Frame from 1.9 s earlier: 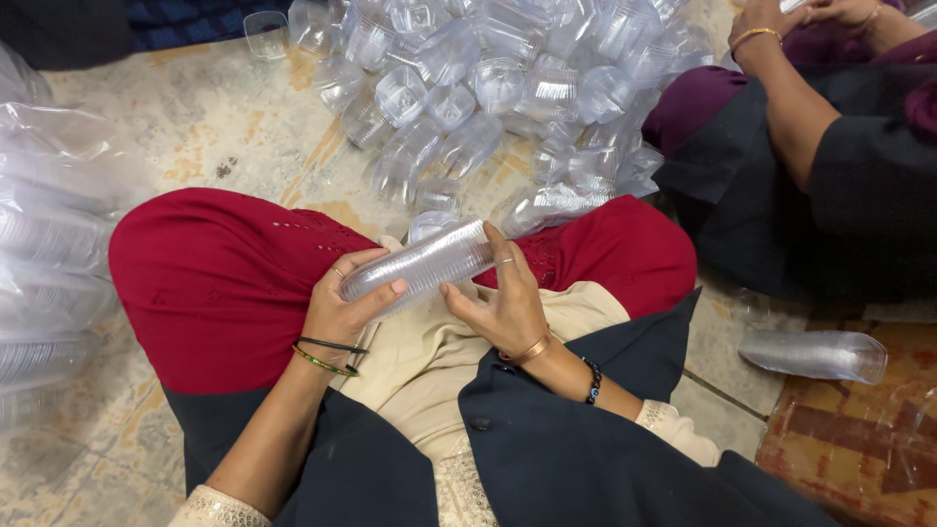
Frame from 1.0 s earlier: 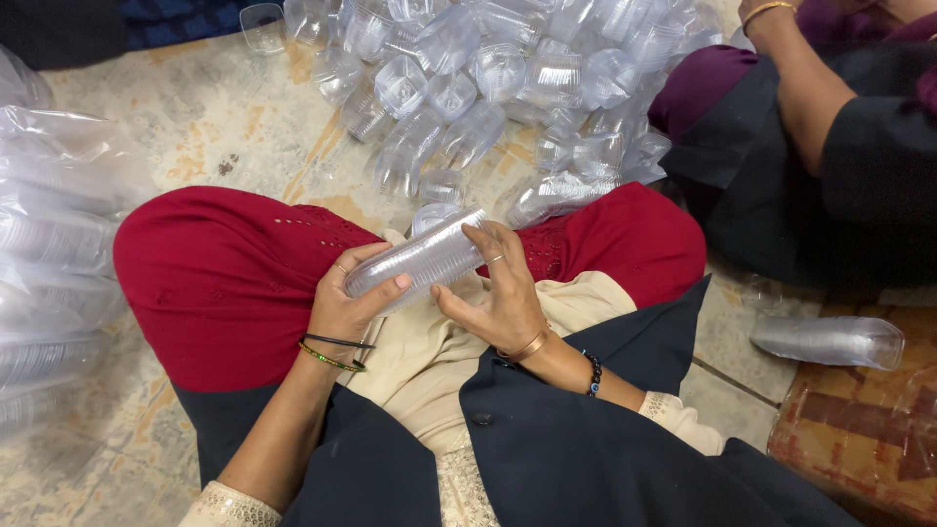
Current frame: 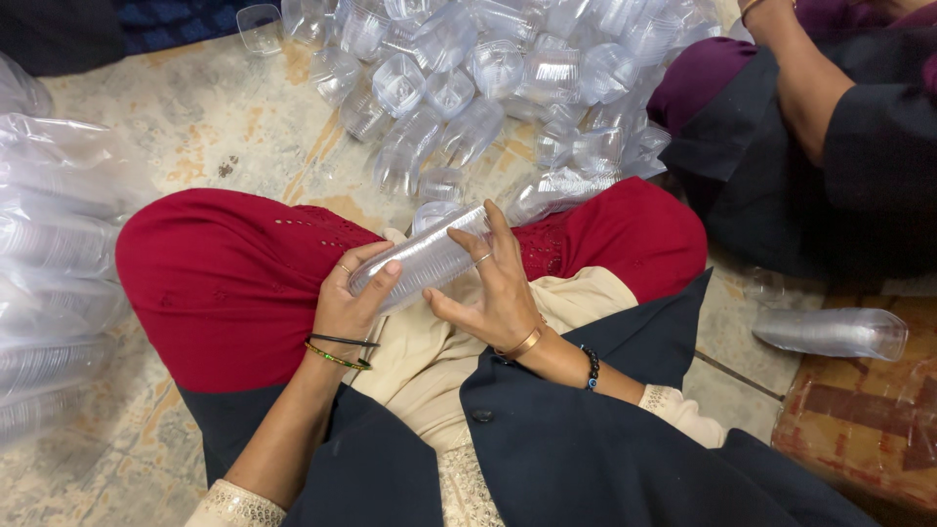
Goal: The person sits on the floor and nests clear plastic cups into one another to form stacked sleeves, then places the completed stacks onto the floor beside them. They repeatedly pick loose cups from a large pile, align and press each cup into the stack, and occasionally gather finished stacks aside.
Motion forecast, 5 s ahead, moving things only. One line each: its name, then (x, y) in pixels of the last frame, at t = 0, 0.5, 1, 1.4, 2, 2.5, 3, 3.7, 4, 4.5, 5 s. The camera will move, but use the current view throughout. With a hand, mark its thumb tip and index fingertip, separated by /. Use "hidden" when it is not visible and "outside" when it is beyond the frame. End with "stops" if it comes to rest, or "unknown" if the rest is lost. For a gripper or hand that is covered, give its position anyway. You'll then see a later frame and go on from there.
stack of clear plastic cups: (420, 256) (420, 374) (404, 385) (392, 402) (395, 398) (403, 394) (428, 366) (513, 355) outside hidden hidden
left hand: (405, 277)/(400, 257) (400, 343)/(395, 317) (382, 356)/(379, 323) (378, 367)/(374, 331) (387, 390)/(368, 332) (387, 387)/(372, 329) (377, 390)/(390, 317) (464, 374)/(445, 261) (377, 476)/(321, 362) outside outside
right hand: (444, 304)/(466, 238) (436, 382)/(463, 309) (412, 391)/(444, 312) (398, 402)/(437, 318) (397, 415)/(444, 315) (406, 400)/(444, 314) (448, 388)/(460, 289) (478, 370)/(488, 288) outside/(360, 383) (428, 302)/(436, 258) (419, 285)/(406, 268)

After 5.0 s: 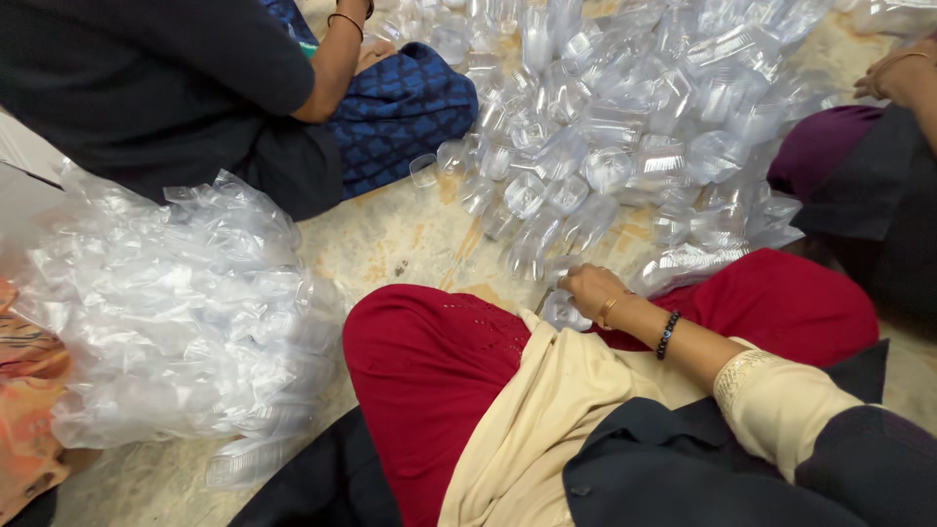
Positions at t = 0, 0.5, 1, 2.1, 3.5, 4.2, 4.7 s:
stack of clear plastic cups: (533, 242) (533, 242) (528, 235) (582, 289) (595, 350) (602, 356) (615, 368)
left hand: (269, 492)/(217, 483) (360, 382)/(327, 360) (542, 254)/(519, 208) (541, 231)/(584, 235) (556, 348)/(560, 326) (594, 400)/(564, 342) (616, 426)/(575, 347)
right hand: (571, 304)/(560, 292) (575, 303)/(556, 289) (554, 306)/(551, 289) (663, 314)/(654, 283) (703, 327)/(651, 281) (684, 335)/(648, 312) (701, 349)/(664, 315)

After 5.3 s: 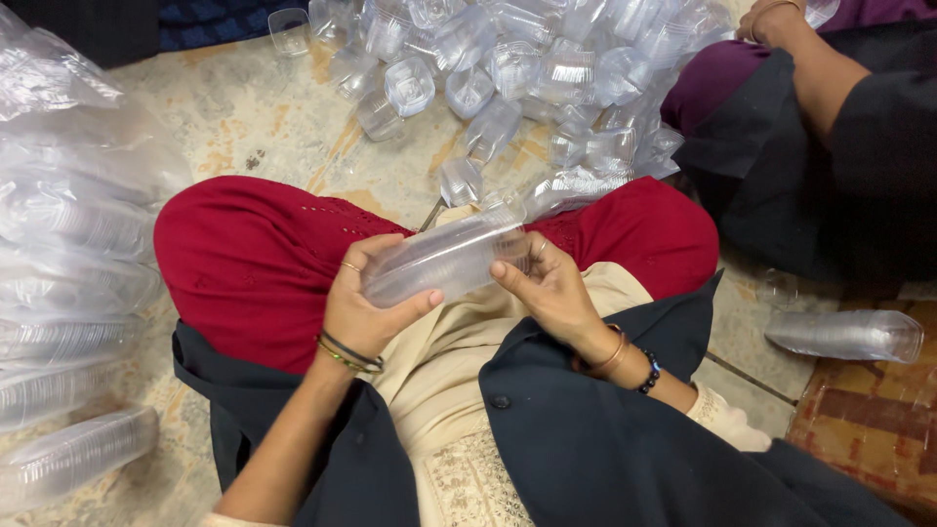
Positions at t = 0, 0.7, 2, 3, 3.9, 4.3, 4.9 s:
stack of clear plastic cups: (445, 258) (445, 257) (519, 198) (459, 225) stops
left hand: (438, 297)/(401, 242) (426, 272)/(401, 237) (303, 108)/(248, 82) (419, 220)/(429, 207) stops
right hand: (498, 270)/(497, 256) (503, 284)/(506, 244) (569, 190)/(550, 186) (533, 221)/(526, 195) (522, 230)/(524, 196) (511, 235)/(521, 197) (503, 240)/(519, 194)

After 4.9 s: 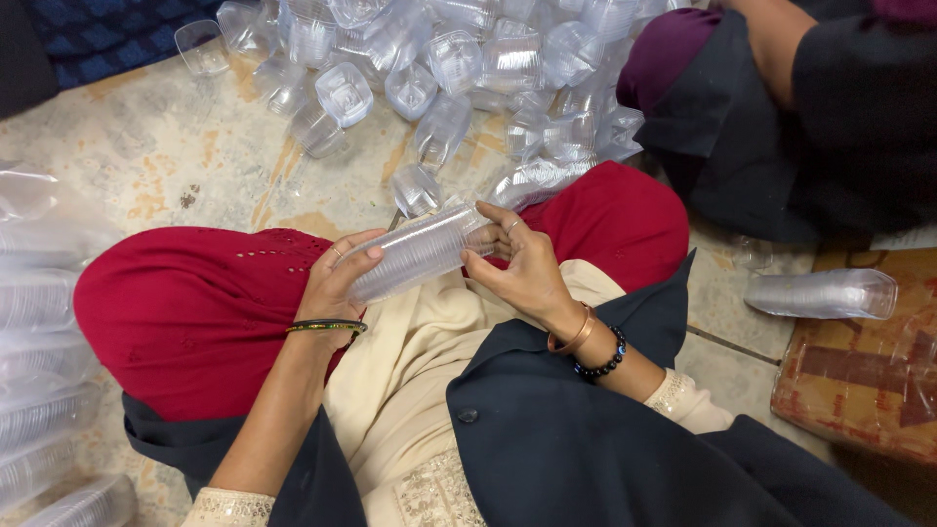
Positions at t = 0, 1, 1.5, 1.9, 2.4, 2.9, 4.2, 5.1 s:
right hand: (466, 258)/(477, 205) (452, 262)/(481, 198) (445, 260)/(480, 193) (441, 260)/(479, 191) (435, 261)/(479, 187) (428, 263)/(475, 181) (416, 269)/(447, 192) (410, 279)/(445, 193)

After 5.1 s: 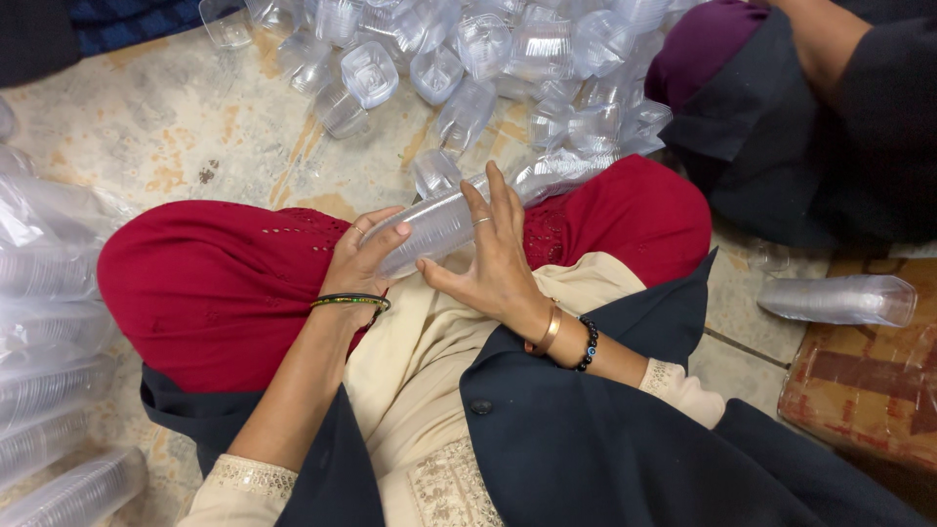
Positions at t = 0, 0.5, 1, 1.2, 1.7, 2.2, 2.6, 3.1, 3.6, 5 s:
stack of clear plastic cups: (435, 227) (430, 218) (155, 484) outside (90, 491) outside hidden hidden hidden hidden
short stack of clear plastic cups: (369, 75) (369, 75) (369, 75) (369, 75) (369, 75) (369, 75) (387, 93) (411, 117) (441, 221) (483, 294)
left hand: (402, 229)/(401, 213) (438, 231)/(407, 187) (283, 407)/(186, 387) (176, 484)/(120, 509) (150, 449)/(99, 490) (221, 372)/(185, 356) (370, 124)/(330, 62) (409, 158)/(394, 113) (457, 245)/(428, 196) (486, 311)/(473, 251)
right hand: (427, 269)/(467, 184) (470, 201)/(483, 177) (331, 316)/(304, 270) (385, 235)/(372, 201) (422, 194)/(420, 173) (494, 149)/(504, 122) (370, 83)/(354, 64) (441, 111)/(445, 107) (465, 216)/(472, 217) (508, 237)/(485, 212)

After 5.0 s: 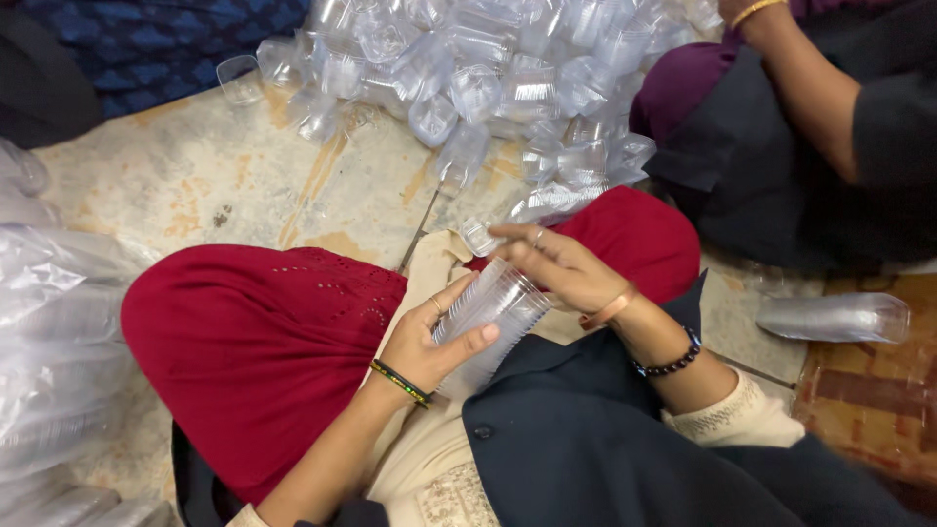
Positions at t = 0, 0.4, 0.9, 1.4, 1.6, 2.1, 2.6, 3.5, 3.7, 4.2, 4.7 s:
short stack of clear plastic cups: (488, 318) (483, 371) (412, 272) (360, 206) (187, 128) (206, 142) (331, 205) (462, 372) (468, 372) (470, 358) (473, 358)
clear plastic cup: (476, 234) (476, 234) (461, 207) hidden hidden hidden hidden hidden hidden hidden hidden
clear plastic cup: hidden hidden hidden hidden hidden hidden (445, 149) (479, 314) (497, 301) (501, 294) (485, 295)
left hand: (490, 334)/(477, 279) (492, 369)/(463, 307) (422, 253)/(403, 211) (354, 193)/(322, 150) (166, 121)/(117, 110) (155, 125)/(149, 135) (328, 181)/(320, 137) (458, 364)/(460, 295) (472, 373)/(465, 307) (481, 354)/(468, 299) (481, 351)/(473, 300)
right hand: (508, 266)/(487, 243) (480, 346)/(459, 307) (472, 206)/(464, 197) (385, 137)/(387, 137) (327, 121)/(341, 101) (282, 82)/(280, 68) (448, 139)/(439, 124) (477, 303)/(482, 299) (502, 314)/(504, 301) (513, 298)/(520, 297) (490, 301)/(497, 302)

